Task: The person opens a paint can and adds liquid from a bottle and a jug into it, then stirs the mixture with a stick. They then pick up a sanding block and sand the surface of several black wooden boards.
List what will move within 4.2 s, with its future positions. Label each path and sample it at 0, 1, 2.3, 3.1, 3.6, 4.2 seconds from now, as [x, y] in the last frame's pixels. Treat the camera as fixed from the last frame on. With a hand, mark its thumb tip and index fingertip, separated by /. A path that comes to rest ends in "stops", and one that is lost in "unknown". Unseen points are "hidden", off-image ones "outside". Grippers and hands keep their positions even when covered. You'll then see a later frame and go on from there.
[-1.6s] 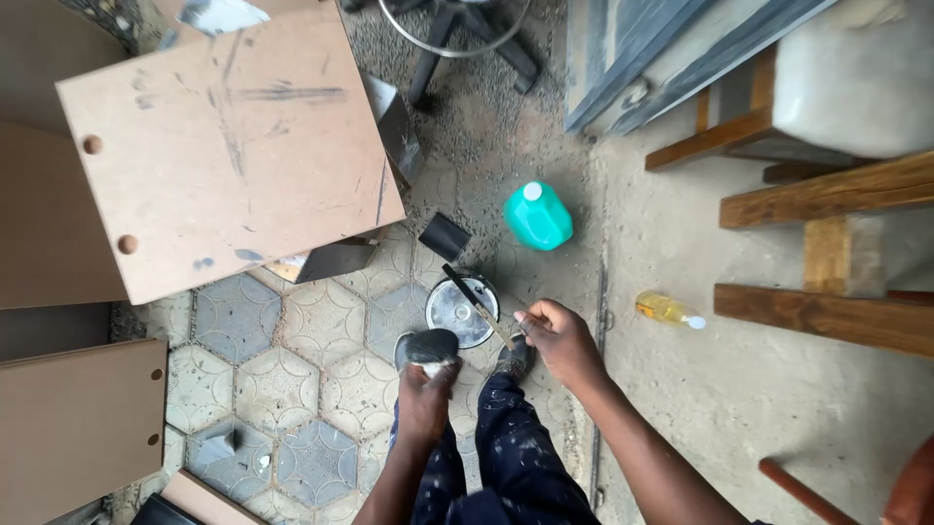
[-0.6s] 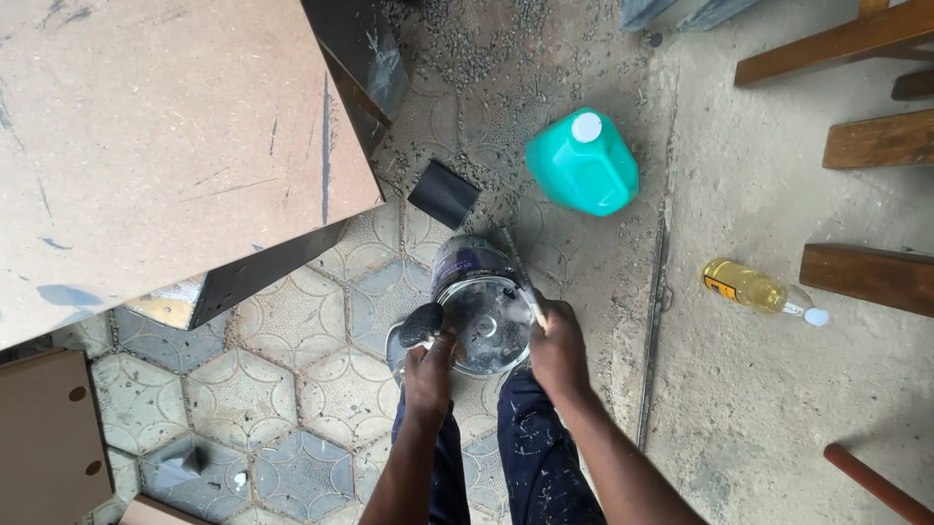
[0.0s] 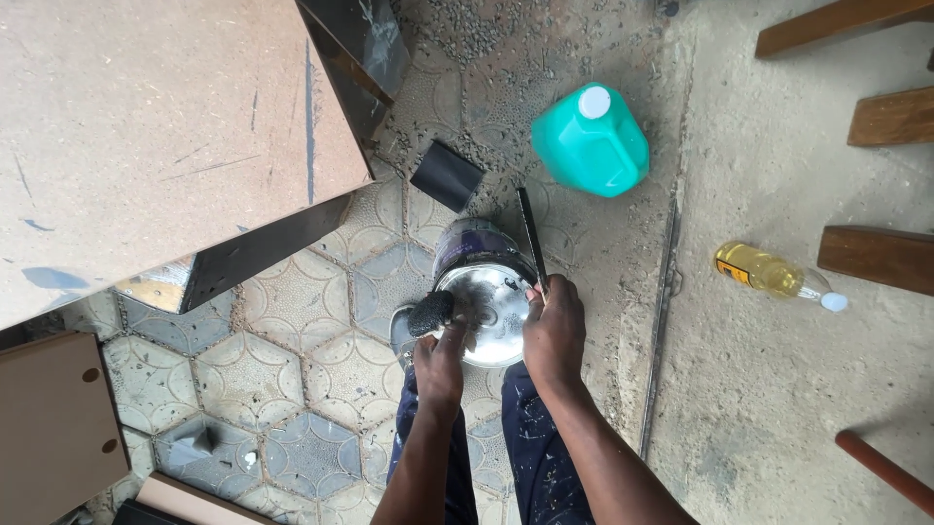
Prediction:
purple can of black paint: [483, 286] [483, 286] [483, 286] [483, 286] [504, 272] [563, 288]
round paint can lid: [487, 315] [544, 279] [716, 183] stops
paint-stained wooden stirring stick: [533, 248] [684, 252] [643, 128] [615, 199] [585, 240] [663, 271]
black-stained cloth pad: [429, 316] [437, 278] [598, 211] [441, 226] [425, 258] [482, 264]
left hand: [468, 319]/[456, 345] [455, 269]/[474, 259] [621, 197]/[618, 207] [475, 212]/[484, 247] [435, 246]/[459, 251] [495, 252]/[510, 248]
right hand: [531, 292]/[536, 289] [641, 252]/[635, 257] [629, 154]/[625, 169] [590, 224]/[589, 237] [561, 237]/[543, 230] [635, 265]/[617, 263]

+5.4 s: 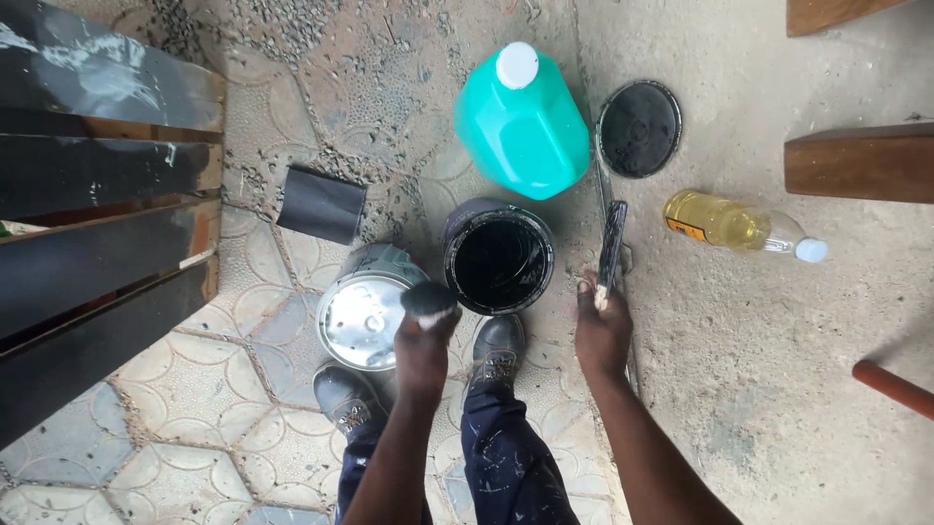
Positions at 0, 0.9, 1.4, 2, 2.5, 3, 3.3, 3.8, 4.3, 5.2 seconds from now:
paint-stained wooden stirring stick: [609, 262] [532, 255] [536, 262] stops
black-stained cloth pad: [428, 303] [459, 324] [480, 316] [647, 196] [649, 154] [641, 152] stops
clear bottle of yellow liquid: [734, 225] [734, 225] [734, 225] [734, 225] [734, 225] [746, 217] [793, 232] [622, 404] [527, 372] [522, 384]
small pale bottle cap: [811, 251] [811, 251] [811, 251] [811, 251] [811, 251] [831, 230] outside [714, 302] [570, 326] [516, 382]
left hand: [458, 304]/[445, 302] [471, 340]/[458, 352] [492, 343]/[492, 341] [635, 288]/[609, 250] [596, 284]/[580, 264] [655, 291]/[654, 303] [717, 274]/[691, 239] [811, 389]/[788, 368] [547, 345]/[517, 288] [512, 385]/[508, 359]
right hand: [583, 288]/[587, 274] [541, 301]/[558, 275] [489, 342]/[480, 344] [657, 203]/[667, 176] [664, 177]/[700, 137] [737, 211]/[787, 212] [815, 248]/[838, 228] [617, 456]/[555, 339] [512, 404]/[523, 341] [524, 406]/[549, 362]

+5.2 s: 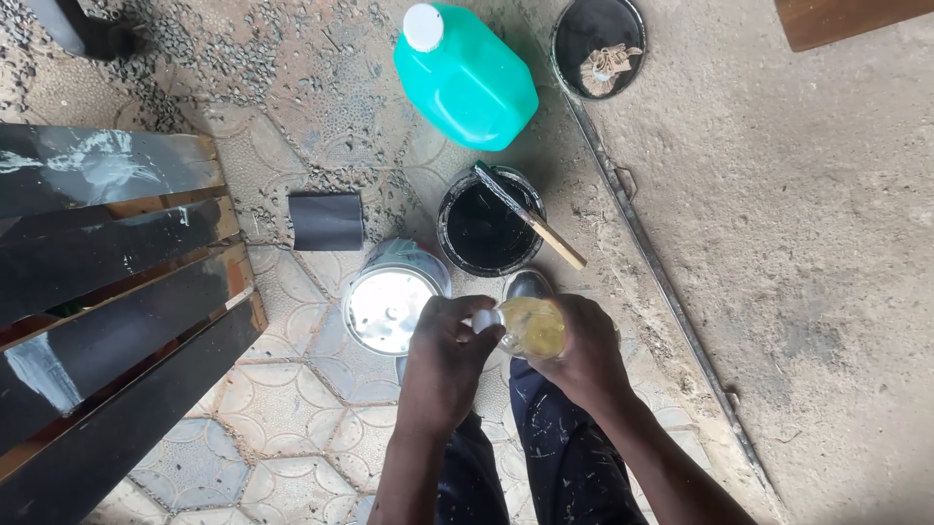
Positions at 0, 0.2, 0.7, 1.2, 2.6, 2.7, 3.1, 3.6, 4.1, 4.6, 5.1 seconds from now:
clear bottle of yellow liquid: [531, 328] [529, 334] [548, 324] [533, 350] [538, 346] [538, 346] [541, 348] [531, 321] [525, 325] [526, 328] [526, 339]
small pale bottle cap: [485, 321] [484, 317] [472, 331] [452, 360] [465, 343] [465, 341] [475, 344] [495, 326] [475, 335] [485, 350] [484, 346]
left hand: [499, 327]/[493, 306] [500, 306]/[489, 301] [493, 323]/[470, 312] [471, 360]/[465, 340] [480, 348]/[474, 321] [478, 346]/[472, 316] [487, 346]/[474, 315] [506, 323]/[487, 295] [496, 314]/[467, 333] [511, 326]/[503, 307] [490, 341]/[506, 318]
right hand: [536, 348]/[546, 300] [533, 354]/[544, 305] [528, 354]/[568, 331] [505, 358]/[542, 343] [509, 356]/[547, 348] [511, 358]/[551, 345] [509, 352]/[562, 342] [511, 341]/[544, 299] [531, 346]/[542, 299] [529, 349]/[539, 304] [522, 364]/[531, 315]

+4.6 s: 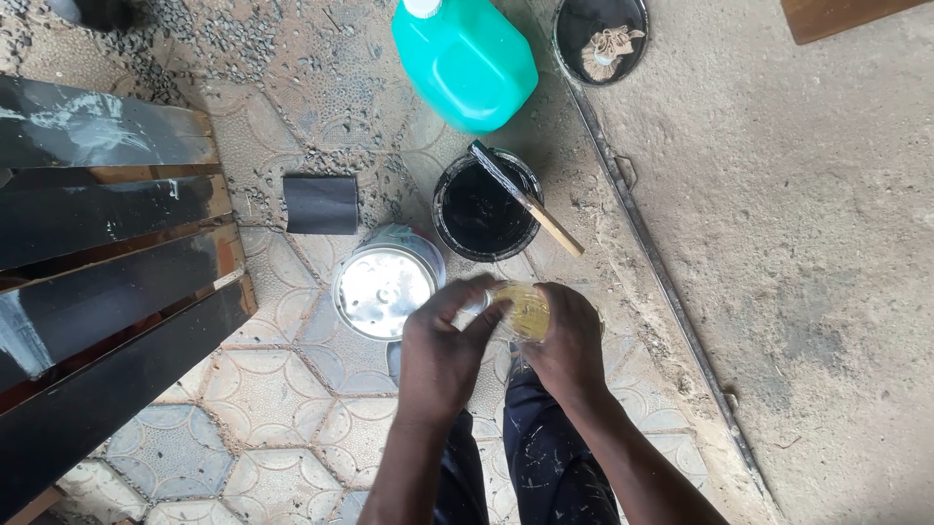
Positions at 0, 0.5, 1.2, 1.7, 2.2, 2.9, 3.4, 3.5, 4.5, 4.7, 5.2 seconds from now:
clear bottle of yellow liquid: [522, 312] [523, 323] [525, 320] [536, 313] [626, 215] [685, 93] stops
small pale bottle cap: [477, 303] [476, 309] [483, 298] [505, 285] [684, 187] [775, 63] stops
turquoise plastic jug: [464, 60] [464, 60] [464, 60] [464, 60] [464, 60] [464, 60] [461, 54] [428, 62] [470, 343] [514, 363] [514, 352]
white jug cap: [422, 4] [422, 4] [422, 4] [422, 4] [422, 4] [422, 4] [426, 2] [384, 18] [328, 342] hidden hidden
left hand: [506, 299]/[499, 280] [485, 318]/[501, 295] [499, 295]/[490, 287] [530, 280]/[503, 291] [662, 274]/[632, 206] [572, 209]/[532, 177] [398, 114]/[377, 89] [364, 118]/[332, 55] [375, 333]/[369, 325] [418, 375]/[435, 348] [471, 363]/[476, 348]
right hand: [525, 335]/[536, 288] [518, 349]/[529, 300] [525, 343]/[536, 295] [527, 341]/[551, 283] [607, 220]/[627, 201] [614, 138]/[619, 150] [454, 43]/[473, 63] [429, 58]/[442, 80] [441, 377]/[469, 323] [487, 396]/[503, 347] [517, 384]/[523, 337]

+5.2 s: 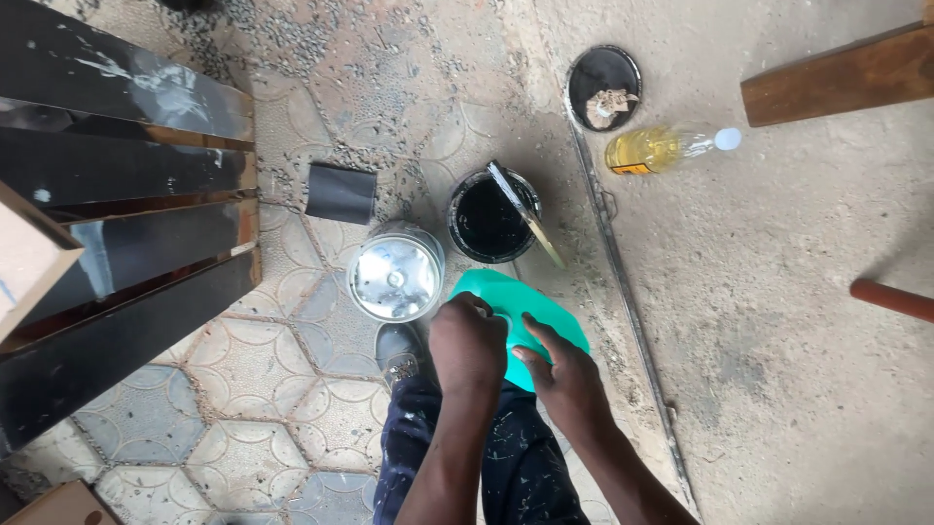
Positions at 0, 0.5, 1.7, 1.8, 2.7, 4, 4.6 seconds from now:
turquoise plastic jug: [517, 327] [519, 334] [542, 311] [537, 308] [549, 346] [489, 196] [474, 69]
white jug cap: hidden hidden [465, 325] [466, 322] [455, 315] [391, 168] hidden
left hand: [485, 328]/[488, 319] [477, 334]/[474, 334] [486, 323]/[479, 317] [488, 320]/[480, 317] [478, 303]/[473, 307] [437, 151]/[435, 124] [426, 13]/[426, 26]
right hand: [519, 349]/[525, 315] [506, 359]/[520, 324] [536, 298]/[545, 283] [535, 285]/[544, 274] [534, 283]/[548, 284] [468, 151]/[542, 204] [454, 25]/[490, 66]

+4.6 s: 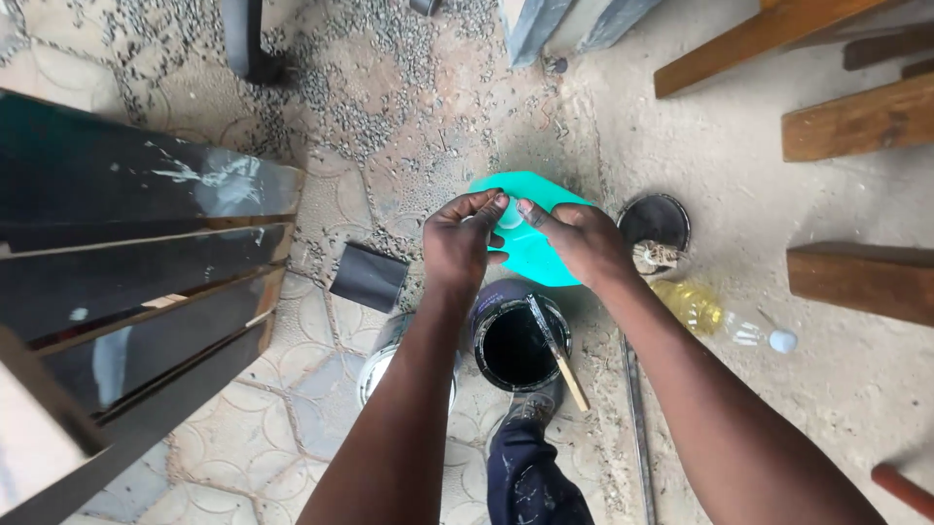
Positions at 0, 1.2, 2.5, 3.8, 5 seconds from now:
white jug cap: hidden [506, 275] [492, 226] [499, 223] [507, 223]
left hand: [505, 195]/[501, 197] [476, 219]/[501, 233] [430, 229]/[464, 234] [442, 239]/[475, 243] [440, 243]/[475, 248]
right hand: [528, 204]/[555, 243] [494, 298]/[497, 258] [481, 236]/[510, 234] [494, 223]/[518, 200] [522, 242]/[499, 212]

